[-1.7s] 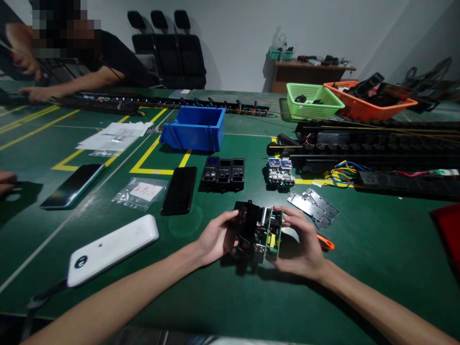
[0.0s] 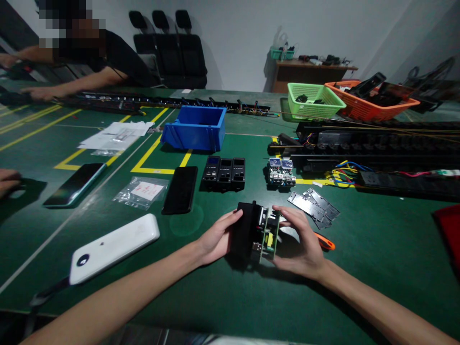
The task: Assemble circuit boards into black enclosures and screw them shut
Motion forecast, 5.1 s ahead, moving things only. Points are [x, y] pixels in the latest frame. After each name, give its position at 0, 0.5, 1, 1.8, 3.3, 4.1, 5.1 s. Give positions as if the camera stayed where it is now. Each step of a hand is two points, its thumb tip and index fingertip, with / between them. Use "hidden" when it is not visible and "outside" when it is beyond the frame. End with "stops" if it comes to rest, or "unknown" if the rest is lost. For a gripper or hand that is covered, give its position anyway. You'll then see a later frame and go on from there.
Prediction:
black plastic enclosure: [245, 230] [248, 230] [249, 233] [251, 234] [254, 230] [255, 231] [255, 236]
green circuit board assembly: [268, 233] [266, 233] [266, 235] [266, 237] [267, 237] [266, 237] [258, 240]
left hand: [245, 213]/[254, 211] [248, 220]/[255, 210] [252, 223]/[259, 212] [254, 225]/[260, 215] [263, 251]/[265, 218] [264, 254]/[267, 219] [263, 253]/[262, 224]
right hand: [269, 254]/[282, 212] [270, 253]/[277, 212] [269, 254]/[274, 214] [267, 254]/[273, 214] [266, 254]/[272, 222] stops

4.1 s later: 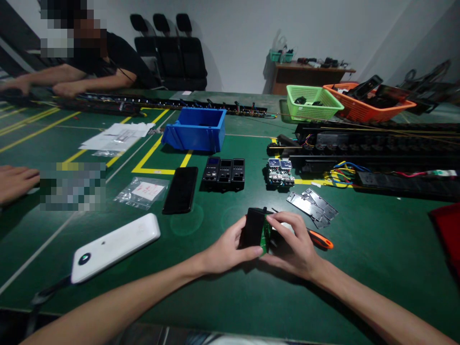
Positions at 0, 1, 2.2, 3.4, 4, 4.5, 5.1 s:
black plastic enclosure: [254, 229] [255, 234] [258, 224] [261, 221] [260, 222] [258, 225] [259, 239]
green circuit board assembly: [265, 236] [258, 238] [263, 229] [263, 224] [262, 228] [261, 232] hidden
left hand: [263, 252]/[266, 218] [262, 251]/[261, 222] [259, 237]/[258, 215] [254, 227]/[252, 213] [257, 232]/[254, 215] [258, 233]/[253, 215] [248, 256]/[249, 238]
right hand: [263, 253]/[269, 219] [270, 248]/[271, 217] [277, 225]/[272, 209] [276, 222]/[276, 209] [274, 230]/[276, 213] [271, 236]/[274, 214] [274, 245]/[281, 227]

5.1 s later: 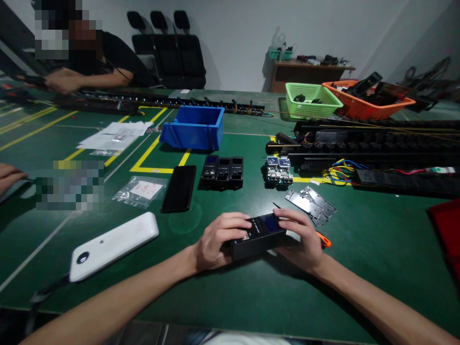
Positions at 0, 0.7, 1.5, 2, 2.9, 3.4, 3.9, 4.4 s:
left hand: [245, 253]/[246, 235] [244, 252]/[238, 235] [255, 244]/[253, 217] [257, 238]/[254, 218] [254, 237]/[255, 219] stops
right hand: [273, 242]/[279, 225] [275, 242]/[283, 227] [274, 248]/[278, 210] [272, 241]/[270, 214] [271, 246]/[269, 216] stops

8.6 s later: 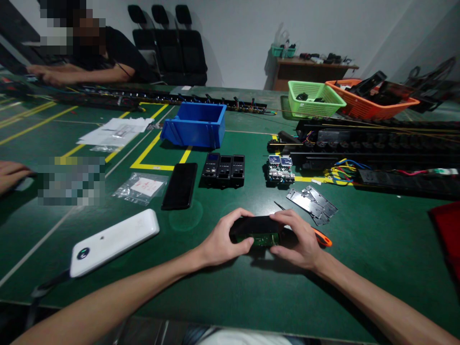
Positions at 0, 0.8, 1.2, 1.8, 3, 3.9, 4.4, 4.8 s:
green circuit board assembly: [259, 240] [260, 240] [260, 240] [259, 238] [259, 231] [254, 223] [260, 228] [260, 229]
left hand: [253, 241]/[254, 221] [254, 241]/[255, 220] [253, 242]/[254, 221] [255, 243]/[256, 219] [261, 244]/[259, 218] [249, 220]/[244, 208] [254, 229]/[256, 211] [256, 232]/[258, 212]
right hand: [270, 251]/[271, 218] [270, 250]/[271, 218] [270, 252]/[271, 218] [271, 248]/[271, 217] [265, 238]/[267, 204] [266, 229]/[265, 208] [269, 224]/[268, 208] [269, 226]/[267, 211]

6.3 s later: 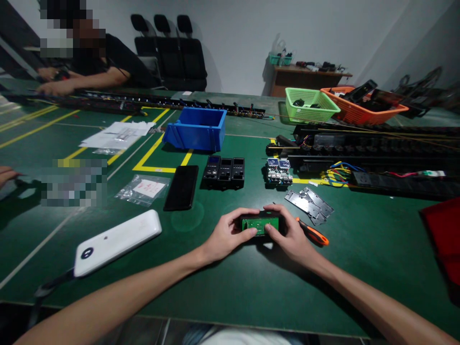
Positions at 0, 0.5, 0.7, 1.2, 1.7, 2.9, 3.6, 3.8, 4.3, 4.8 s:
green circuit board assembly: [260, 226] [259, 225] [259, 226] [265, 228] [265, 230] [250, 229] hidden hidden hidden hidden
flat black cover plate: [303, 205] [303, 205] [303, 205] [300, 201] [302, 202] [272, 228] [265, 226] stops
left hand: [258, 231]/[261, 213] [262, 241]/[260, 216] [262, 241]/[260, 217] [267, 242]/[264, 221] [264, 244]/[261, 222] [261, 243]/[262, 213] [253, 236]/[254, 215] stops
right hand: [267, 225]/[265, 209] [269, 224]/[268, 205] [291, 206]/[288, 194] [303, 209]/[305, 199] [304, 210]/[304, 196] [282, 229]/[272, 220] [277, 239]/[271, 226] stops

